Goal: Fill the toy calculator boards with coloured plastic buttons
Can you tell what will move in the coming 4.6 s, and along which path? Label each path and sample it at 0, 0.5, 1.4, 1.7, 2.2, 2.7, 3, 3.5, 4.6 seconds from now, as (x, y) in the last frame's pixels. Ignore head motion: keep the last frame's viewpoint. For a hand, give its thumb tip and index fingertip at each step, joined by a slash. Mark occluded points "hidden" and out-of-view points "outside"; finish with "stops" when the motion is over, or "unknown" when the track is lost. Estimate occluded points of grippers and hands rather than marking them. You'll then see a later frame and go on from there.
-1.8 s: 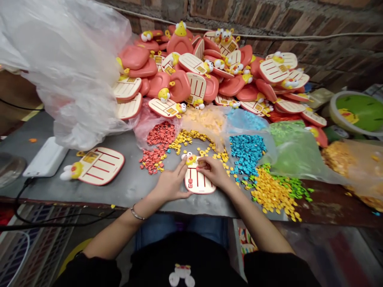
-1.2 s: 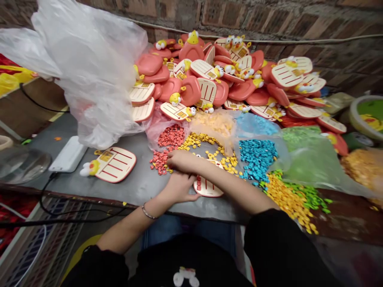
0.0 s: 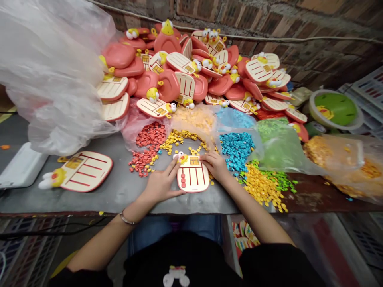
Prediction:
right hand: (200, 159)/(198, 161) (195, 168)/(192, 162) (201, 145)/(198, 147) (204, 156)/(202, 156) (201, 167)/(199, 169) (193, 186)/(187, 176) (225, 174)/(222, 171) (201, 145)/(193, 142) (196, 158)/(193, 161)

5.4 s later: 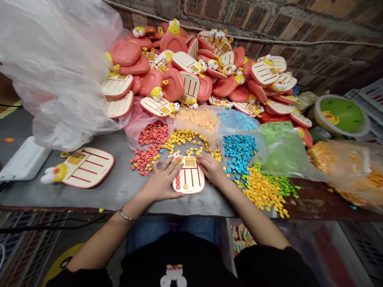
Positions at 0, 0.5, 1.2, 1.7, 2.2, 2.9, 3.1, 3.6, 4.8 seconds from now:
right hand: (197, 163)/(193, 164) (200, 168)/(197, 167) (190, 170)/(188, 167) (190, 142)/(187, 142) (189, 142)/(185, 143) (198, 160)/(197, 161) (197, 162)/(200, 164) (196, 169)/(202, 171) (199, 156)/(197, 157)

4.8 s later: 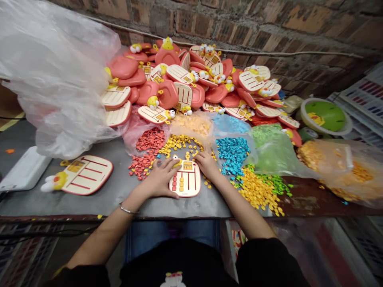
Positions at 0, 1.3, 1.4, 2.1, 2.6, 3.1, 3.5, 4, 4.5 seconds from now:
right hand: (196, 159)/(193, 161) (183, 177)/(179, 173) (190, 176)/(186, 171) (205, 166)/(203, 167) (196, 170)/(194, 172) (203, 179)/(199, 175) (227, 171)/(222, 171) (223, 174)/(219, 174) (221, 177)/(219, 177)

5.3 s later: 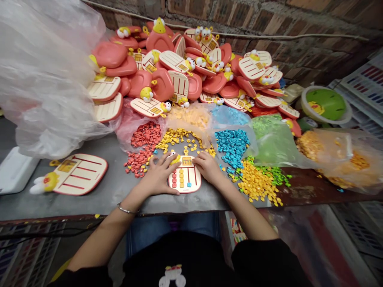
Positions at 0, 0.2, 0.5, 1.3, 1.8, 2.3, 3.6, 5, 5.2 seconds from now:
right hand: (194, 163)/(193, 167) (192, 168)/(189, 171) (201, 176)/(199, 174) (193, 159)/(191, 163) (195, 161)/(193, 164) (192, 175)/(190, 171) (194, 160)/(191, 161) (226, 171)/(222, 171) (205, 164)/(201, 164)

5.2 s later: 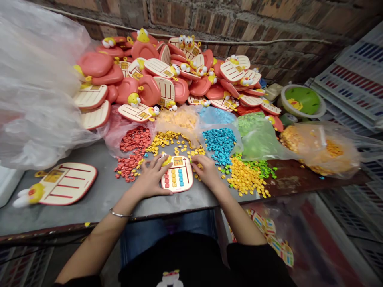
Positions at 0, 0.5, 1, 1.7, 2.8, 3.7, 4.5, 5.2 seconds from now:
left hand: (172, 193)/(173, 164) (171, 192)/(173, 164) (172, 191)/(172, 164) (172, 192)/(172, 164) (171, 191)/(173, 164) (169, 185)/(171, 164) (172, 189)/(173, 164) (173, 191)/(173, 163)
right hand: (194, 162)/(190, 163) (184, 163)/(183, 165) (225, 172)/(221, 171) (202, 163)/(202, 161) (216, 167)/(215, 165) outside (227, 170)/(224, 169) (185, 158)/(182, 159)

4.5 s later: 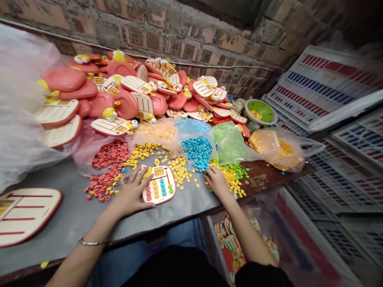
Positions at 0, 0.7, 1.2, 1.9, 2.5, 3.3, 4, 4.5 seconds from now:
right hand: (206, 175)/(204, 175) (166, 168)/(163, 169) (164, 171)/(163, 172) (206, 188)/(203, 185) (165, 170)/(164, 173) (184, 190)/(180, 191) (166, 168)/(165, 172) (164, 169)/(164, 167)

